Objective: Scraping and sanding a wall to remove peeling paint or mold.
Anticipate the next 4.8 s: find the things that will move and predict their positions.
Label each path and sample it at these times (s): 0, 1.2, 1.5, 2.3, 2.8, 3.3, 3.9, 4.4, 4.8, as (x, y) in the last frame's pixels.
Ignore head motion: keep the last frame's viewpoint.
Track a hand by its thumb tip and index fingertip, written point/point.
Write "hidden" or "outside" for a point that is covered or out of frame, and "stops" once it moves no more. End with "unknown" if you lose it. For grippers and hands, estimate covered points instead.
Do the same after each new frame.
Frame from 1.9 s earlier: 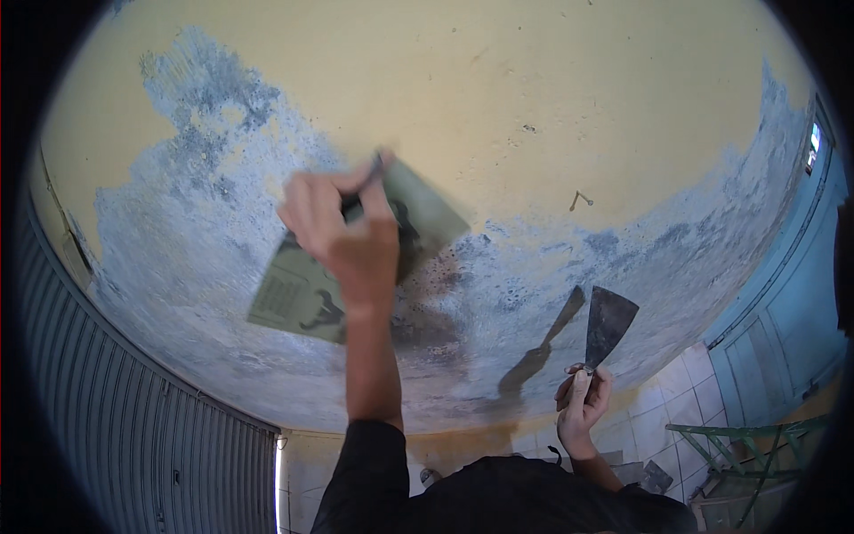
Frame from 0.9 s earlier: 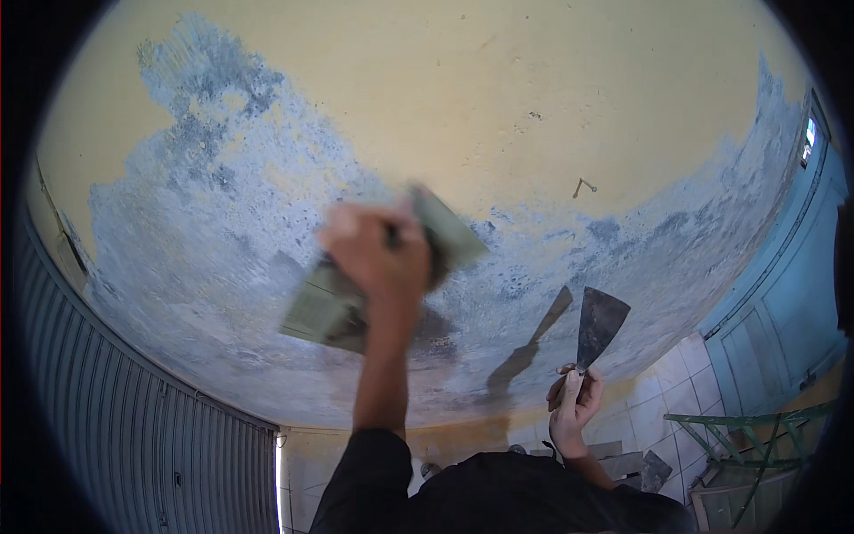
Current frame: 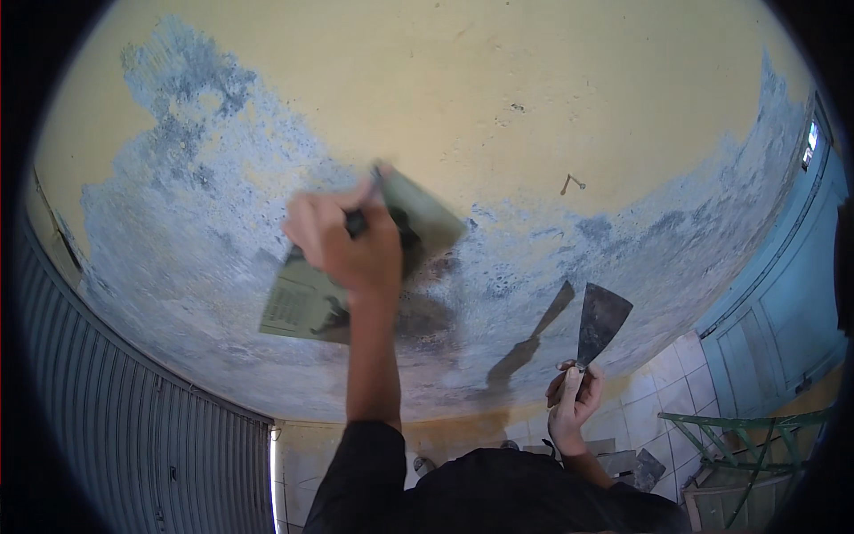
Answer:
green-backed sandpaper sheet: (352, 260) (362, 259) (394, 301) (325, 230) (448, 408) (444, 433) (445, 418) (448, 428) (448, 433)
metal scraper with wooden handle: (594, 340) (589, 337) (597, 345) (602, 322) (529, 367) (484, 391) (467, 380) (466, 388) (463, 390)
left hand: (376, 179)/(366, 199) (391, 176)/(383, 199) (423, 215)/(419, 233) (378, 120)/(354, 145) (443, 387)/(426, 390) (445, 410)/(432, 405) (434, 378)/(436, 383) (445, 384)/(444, 390) (443, 390)/(443, 393)
right hand: (572, 374)/(582, 359) (575, 373)/(583, 357) (578, 377)/(587, 364) (582, 361)/(591, 343) (525, 401)/(535, 388) (498, 425)/(497, 409) (481, 409)/(480, 398) (482, 415)/(478, 404) (478, 417)/(474, 409)

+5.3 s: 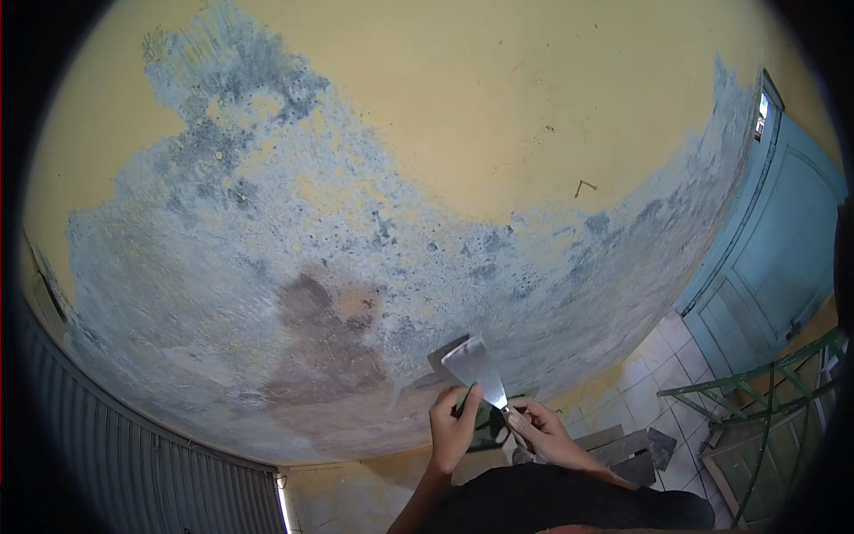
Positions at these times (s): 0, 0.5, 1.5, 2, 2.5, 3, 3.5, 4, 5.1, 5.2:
green-backed sandpaper sheet: (486, 427) (521, 339) (561, 303) (567, 321) (572, 325) (568, 313) (567, 314) (568, 316) (569, 308) (567, 318)
metal scraper with wooden handle: (491, 390) (532, 293) (540, 259) (538, 273) (540, 278) (537, 271) (536, 275) (539, 274) (539, 269) (538, 282)
left hand: (479, 389)/(476, 397) (518, 275)/(512, 282) (521, 229)/(519, 265) (521, 246)/(517, 284) (517, 242)/(516, 283) (519, 237)/(518, 275) (518, 240)/(516, 281) (520, 242)/(520, 281) (521, 236)/(519, 275) (520, 245)/(518, 283)
right hand: (513, 416)/(504, 409) (540, 360)/(519, 354) (546, 331)/(530, 316) (550, 349)/(534, 329) (548, 348)/(534, 329) (542, 341)/(530, 321) (535, 344)/(527, 324) (531, 349)/(530, 326) (535, 344)/(530, 323) (535, 351)/(530, 332)

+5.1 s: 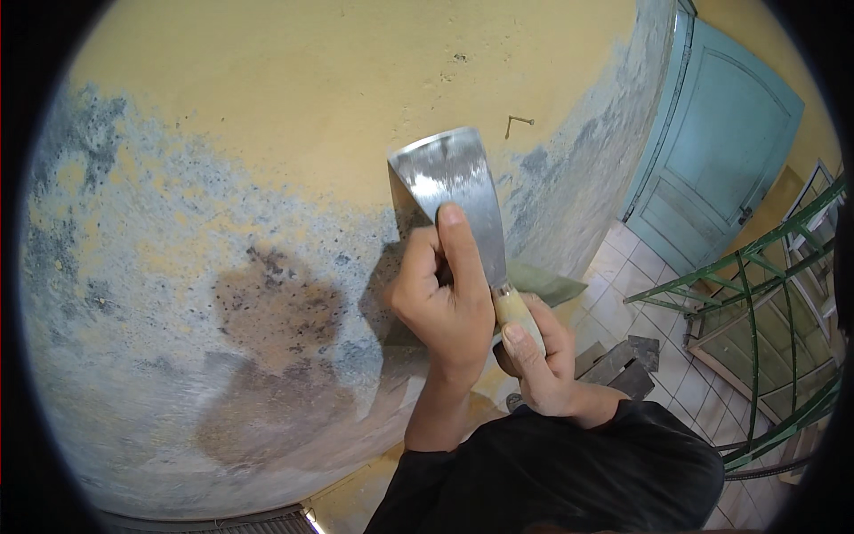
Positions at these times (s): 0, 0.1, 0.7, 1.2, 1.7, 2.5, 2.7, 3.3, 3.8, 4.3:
green-backed sandpaper sheet: (539, 284) (540, 297) (536, 275) (536, 281) (540, 301) (545, 295) (540, 267) (543, 297) (541, 276) (528, 261)
metal scraper with wooden handle: (484, 243) (488, 258) (481, 233) (483, 243) (485, 261) (490, 255) (479, 227) (488, 257) (481, 236) (471, 221)
left hand: (451, 211)/(462, 259) (454, 223)/(464, 269) (445, 200)/(459, 249) (447, 211)/(460, 256) (450, 222)/(464, 268) (450, 220)/(464, 264) (440, 193)/(456, 244) (452, 218)/(464, 265) (440, 201)/(459, 246) (428, 186)/(447, 235)
right hand: (507, 331)/(491, 306) (508, 338)/(494, 315) (505, 323)/(491, 298) (507, 329)/(492, 305) (504, 335)/(492, 311) (510, 330)/(496, 310) (503, 318)/(488, 296) (507, 331)/(493, 310) (504, 322)/(491, 300) (494, 312)/(478, 286)

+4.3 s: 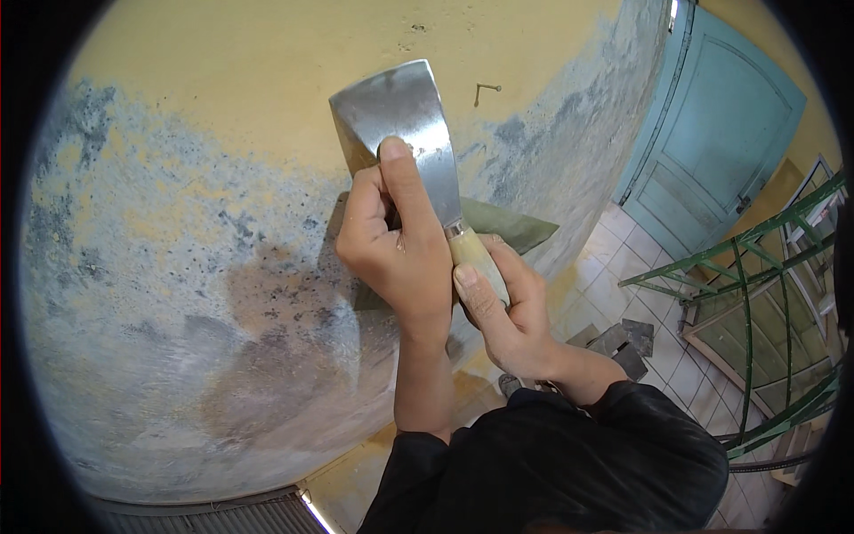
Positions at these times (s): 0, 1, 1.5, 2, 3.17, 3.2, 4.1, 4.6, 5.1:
green-backed sandpaper sheet: (496, 227) (562, 314) (570, 330) (574, 332) (639, 238) (638, 239) (605, 275) (592, 283) (590, 277)
metal scraper with wooden handle: (439, 187) (570, 270) (568, 304) (574, 300) (631, 229) (630, 229) (598, 266) (585, 279) (584, 272)
low wooden stool: (610, 352) (610, 352) (610, 352) (610, 352) (610, 365) (610, 366) (603, 382) (600, 376) (583, 370)
left hand: (393, 152)/(416, 201) (573, 274)/(562, 280) (574, 304)/(569, 306) (581, 305)/(577, 307) (636, 230)/(631, 234) (635, 230)/(630, 234) (601, 265)/(598, 270) (589, 279)/(585, 282) (586, 276)/(583, 278)
right hand: (463, 279)/(450, 253) (560, 310)/(559, 319) (563, 340)/(565, 341) (571, 342)/(576, 345) (630, 345)/(632, 352) (630, 345)/(631, 352) (614, 347)/(617, 356) (616, 349)/(619, 352) (615, 343)/(618, 349)

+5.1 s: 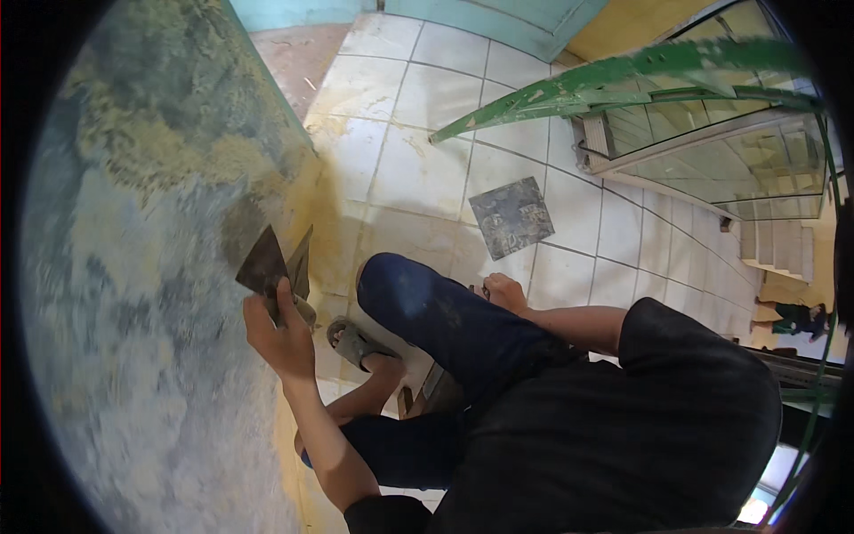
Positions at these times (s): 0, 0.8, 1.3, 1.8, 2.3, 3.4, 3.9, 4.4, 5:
green-backed sandpaper sheet: (299, 270) (314, 268) (355, 283) (369, 277) (345, 286) (455, 335) (455, 351) (339, 482) (389, 484)
metal scraper with wooden handle: (272, 278) (294, 261) (336, 274) (364, 263) (320, 277) (433, 292) (463, 273) (517, 258) (478, 256)
worn gray sandpaper sheet: (511, 218) (511, 218) (512, 211) (526, 228) (453, 173) (528, 318) (538, 423) (538, 423) (514, 448)
left hand: (283, 284)/(281, 294) (302, 276)/(294, 287) (343, 295)/(334, 300) (373, 283)/(361, 287) (326, 276)/(313, 270) (434, 273)/(435, 276) (442, 288)/(444, 286) (276, 529)/(249, 501) (447, 487)/(445, 488)
right hand: (475, 288)/(487, 290) (497, 229)/(498, 223) (496, 215)/(486, 189) (510, 211)/(499, 203) (477, 152)/(484, 138) (490, 206)/(502, 178) (476, 232)/(472, 244) (499, 230)/(488, 227) (492, 266)/(478, 240)

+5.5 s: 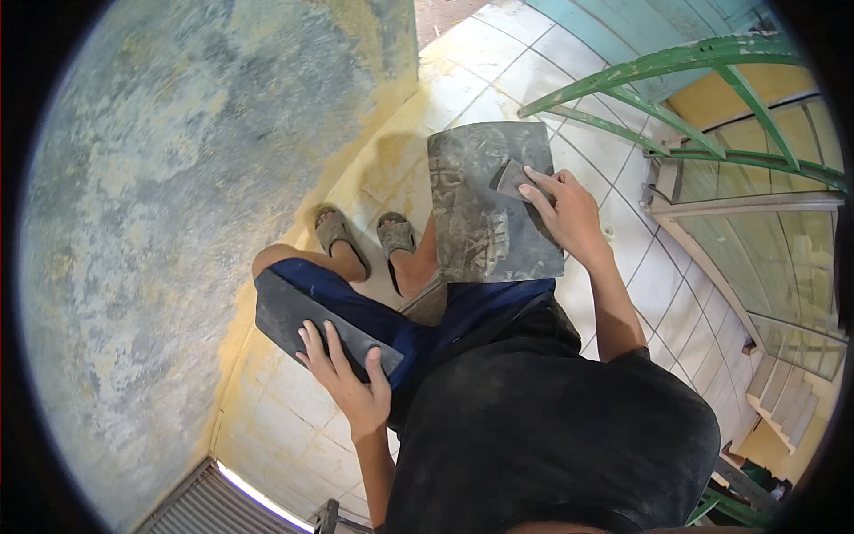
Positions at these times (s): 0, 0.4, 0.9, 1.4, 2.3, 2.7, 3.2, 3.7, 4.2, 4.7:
green-backed sandpaper sheet: (324, 327) (346, 314) (373, 235) (357, 183) stops
metal scraper with wooden handle: (523, 187) (524, 191) (519, 192) (514, 194) (522, 193) (526, 183) (517, 175) (513, 178) (506, 190) (515, 181)
worn gray sandpaper sheet: (492, 203) (503, 189) (499, 200) (481, 197) (470, 188) (473, 194) (464, 174) (470, 169) (468, 171) (472, 179)
left hand: (371, 349)/(329, 326) (379, 334)/(356, 313) (381, 278)/(360, 261) (468, 191)/(436, 191) (475, 189)/(468, 188) (476, 185)/(465, 177) (483, 187)/(476, 185) stops
right hand: (526, 191)/(530, 174) (526, 198)/(529, 175) (523, 198)/(526, 178) (518, 199)/(521, 176) (521, 221)/(526, 188) (527, 177)/(548, 184) (525, 169)/(542, 185) stops

